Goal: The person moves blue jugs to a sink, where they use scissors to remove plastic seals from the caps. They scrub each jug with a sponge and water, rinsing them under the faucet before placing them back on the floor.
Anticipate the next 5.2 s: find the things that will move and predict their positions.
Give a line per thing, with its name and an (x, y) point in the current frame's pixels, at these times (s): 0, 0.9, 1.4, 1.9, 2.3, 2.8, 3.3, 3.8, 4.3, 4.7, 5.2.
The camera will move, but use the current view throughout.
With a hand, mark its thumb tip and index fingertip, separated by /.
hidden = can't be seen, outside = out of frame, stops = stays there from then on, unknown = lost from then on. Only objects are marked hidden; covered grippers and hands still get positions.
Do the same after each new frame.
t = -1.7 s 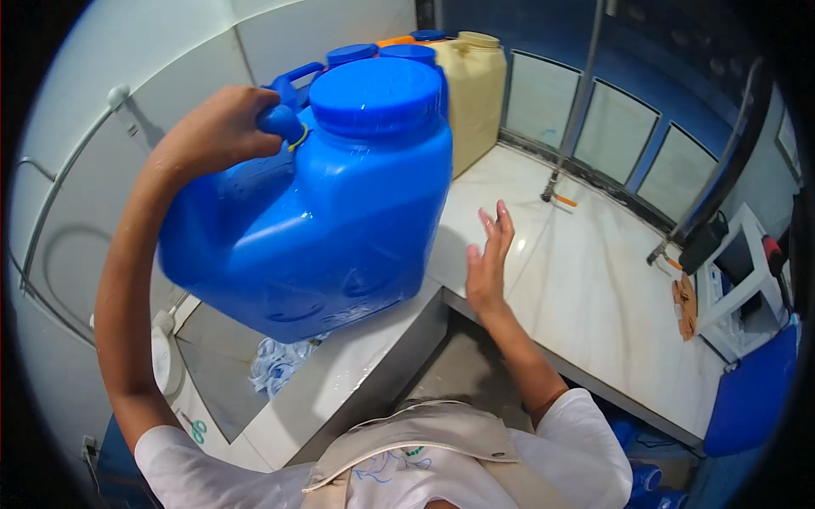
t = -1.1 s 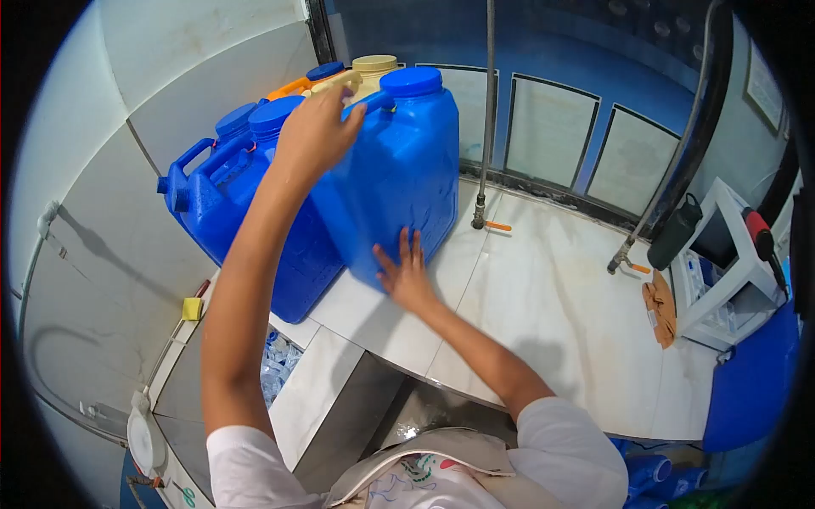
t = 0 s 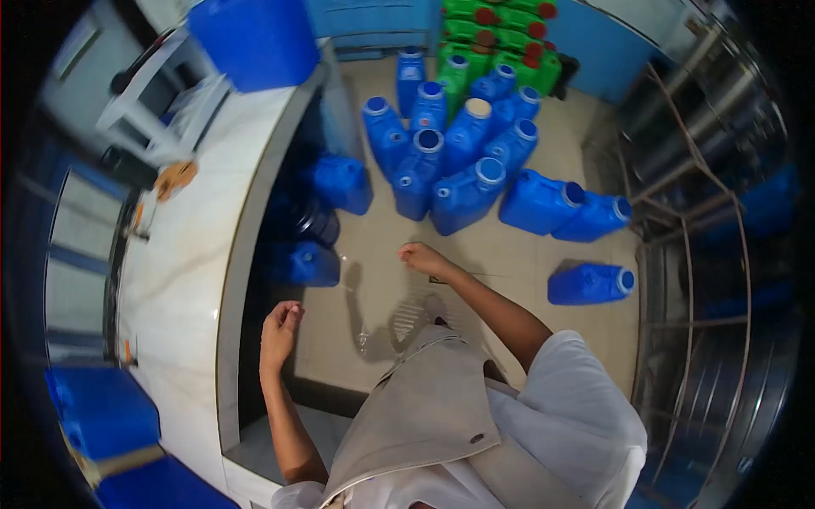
blue plastic jug: (540, 204) (540, 204) (541, 204) (497, 237) (349, 455) outside outside outside stops
small blue cap: hidden (529, 172) (529, 190) hidden hidden hidden hidden hidden outside outside outside
large round blue lid: (574, 193) (574, 193) (576, 196) (514, 169) outside hidden outside outside outside outside outside
white and blue plastic seal strip: hidden (566, 189) (569, 191) (522, 185) outside outside outside outside outside outside outside
left hand: (296, 305)/(299, 305) (520, 199)/(518, 199) (551, 189)/(552, 177) (515, 213)/(496, 197) outside outside outside outside outside outside outside
right hand: (399, 252)/(396, 253) (551, 180)/(548, 185) (552, 186)/(552, 189) (541, 190)/(529, 201) (411, 356)/(392, 371) outside outside outside outside outside outside

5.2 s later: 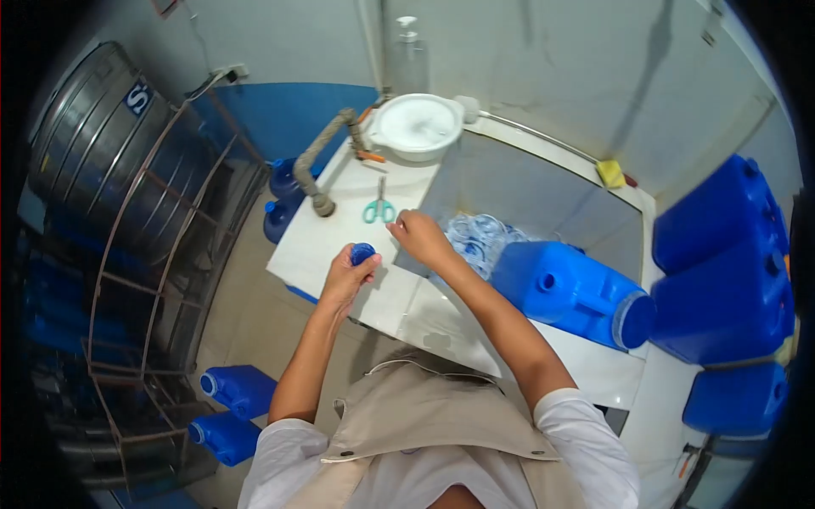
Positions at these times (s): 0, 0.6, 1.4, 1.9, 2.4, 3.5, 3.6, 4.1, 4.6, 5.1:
small blue cap: (362, 253) (362, 221) (458, 232) (478, 244) (478, 249) (439, 219) (448, 220) (483, 239) (493, 297) (498, 345)
teal-handled scissors: (379, 205) (405, 223) (484, 283) (503, 291) (505, 264) (480, 243) (472, 259) (488, 277) (590, 317) (660, 331)
left hand: (380, 252)/(370, 250) (365, 223)/(363, 214) (466, 240)/(467, 231) (485, 256)/(488, 242) (484, 259)/(483, 248) (439, 197)/(454, 207) (448, 193)/(466, 201) (483, 205)/(496, 229) (510, 289)/(506, 294) (607, 318)/(610, 310)
right hand: (391, 223)/(399, 223) (413, 227)/(417, 229) (499, 273)/(476, 304) (522, 282)/(494, 311) (497, 270)/(513, 267) (477, 241)/(478, 256) (462, 259)/(462, 275) (479, 284)/(482, 303) (588, 312)/(587, 307) (659, 318)/(665, 319)

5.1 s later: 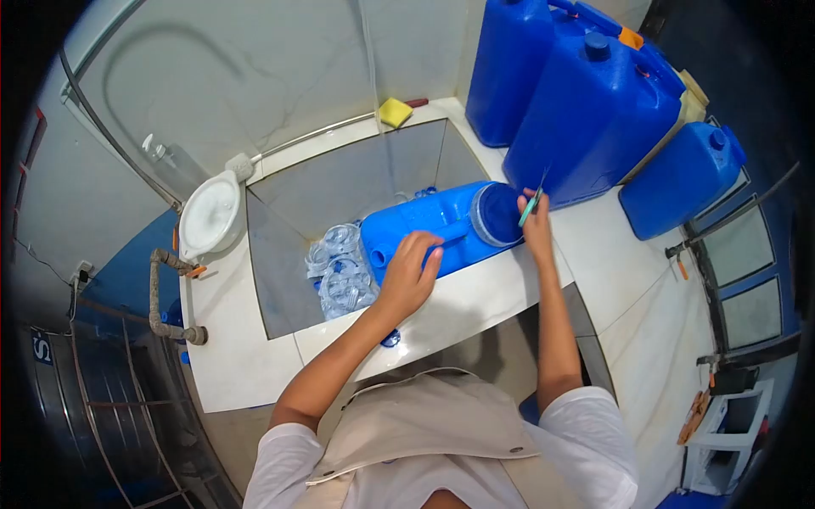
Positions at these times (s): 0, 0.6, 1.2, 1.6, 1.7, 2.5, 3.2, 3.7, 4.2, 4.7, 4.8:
blue plastic jug: (436, 234) (370, 259) (349, 267) (353, 264) (354, 265) (357, 265) stops
large round blue lid: (499, 214) (375, 255) (342, 269) (338, 277) (340, 274) (333, 276) (238, 298) (225, 305) (208, 295) (176, 280) (170, 276)
teal-handled scissors: (532, 202) (370, 222) (385, 215) (316, 237) (308, 231) (322, 233) (266, 313) (244, 288) (237, 213) (279, 156) (284, 154)
white and blue plastic seal strip: (478, 218) (425, 238) (370, 259) (370, 293) (374, 285) (366, 296) (232, 278) (228, 293) (241, 247) (265, 215) (266, 209)
left hand: (439, 251)/(438, 241) (371, 251)/(351, 235) (331, 284)/(308, 281) (329, 266)/(311, 264) (331, 274)/(317, 275) (317, 259)/(302, 262) (229, 288)/(221, 277) (226, 302)/(215, 290) (217, 308)/(210, 301) (182, 301)/(164, 286) (176, 297)/(163, 285)
right hand: (518, 195)/(528, 188) (355, 224)/(370, 205) (366, 213)/(363, 200) (303, 246)/(317, 222) (294, 245)/(308, 225) (305, 237)/(318, 228) (257, 303)/(270, 337) (237, 302)/(244, 290) (235, 220)/(234, 208) (284, 158)/(286, 153) (288, 155)/(290, 150)

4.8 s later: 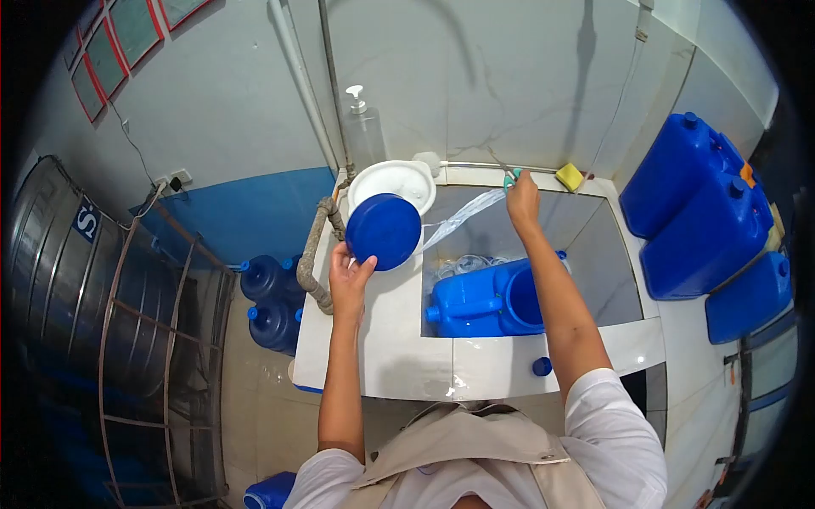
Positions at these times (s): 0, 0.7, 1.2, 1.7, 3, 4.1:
blue plastic jug: (497, 299) (497, 299) (497, 299) (497, 299) (497, 299) (508, 272)
large round blue lid: (383, 232) (405, 201) (562, 225) (579, 240) (379, 275) (379, 275)
teal-handled scissors: (509, 176) (399, 299) stops
yellow sponge: (569, 177) (569, 177) (567, 172) (588, 216) (507, 271) (567, 197)
left hand: (375, 256)/(357, 237) (389, 187)/(398, 185) (569, 195)/(570, 201) (587, 204)/(592, 210) (531, 365)/(540, 350) (520, 253)/(508, 243)
right hand: (517, 179)/(519, 175) (476, 235)/(463, 235) (566, 173)/(570, 162) (596, 217)/(597, 204) (514, 276)/(518, 268) (580, 188)/(567, 190)

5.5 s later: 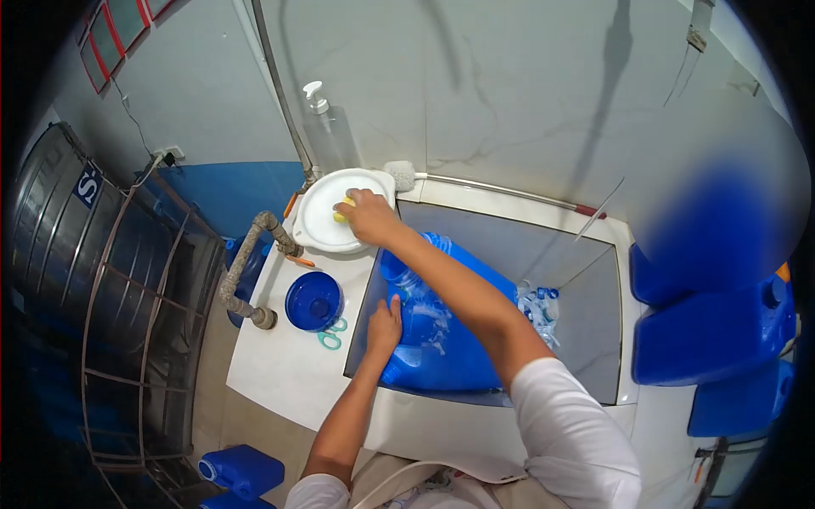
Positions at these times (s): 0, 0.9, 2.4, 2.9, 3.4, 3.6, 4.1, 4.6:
blue plastic jug: (446, 321) (440, 323) (468, 311) (461, 316) (463, 316) (459, 311) (469, 307) (466, 306)
yellow sponge: (344, 207) (491, 273) (530, 304) (515, 230) (520, 240) (537, 298) (553, 261) (571, 210)
left hand: (395, 292)/(388, 304) (396, 288)/(390, 304) (465, 263)/(452, 246) (479, 281)/(469, 262) (483, 292)/(478, 266) (464, 271)/(458, 252) (490, 260)/(477, 240) (478, 260)/(467, 241)
right hand: (349, 217)/(339, 206) (484, 285)/(488, 268) (528, 291)/(515, 292) (502, 232)/(505, 228) (520, 232)/(508, 237) (524, 296)/(522, 294) (491, 284)/(488, 275) (577, 215)/(576, 203)

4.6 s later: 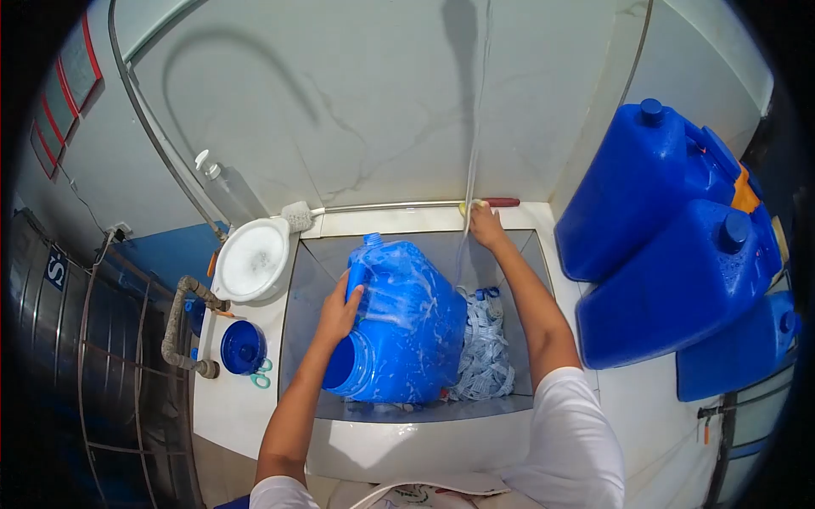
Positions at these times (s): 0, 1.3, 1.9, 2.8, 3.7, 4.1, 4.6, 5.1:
blue plastic jug: (399, 324) (430, 324) (411, 323) (440, 323) (461, 311) (441, 316) (413, 338) (451, 321)
yellow sponge: (469, 207) hidden (473, 237) hidden hidden hidden hidden hidden
left hand: (361, 284)/(352, 268) (432, 263)/(421, 244) (392, 295)/(374, 302) (440, 275)/(425, 267) (487, 258)/(479, 250) (435, 259)/(419, 254) (370, 323)/(361, 318) (470, 276)/(451, 257)
right hand: (476, 210)/(473, 198) (452, 213)/(445, 220) (451, 205)/(441, 212) (452, 207)/(445, 216) (457, 210)/(448, 217) (453, 214)/(447, 222) (451, 215)/(447, 220) (449, 209)/(443, 217)

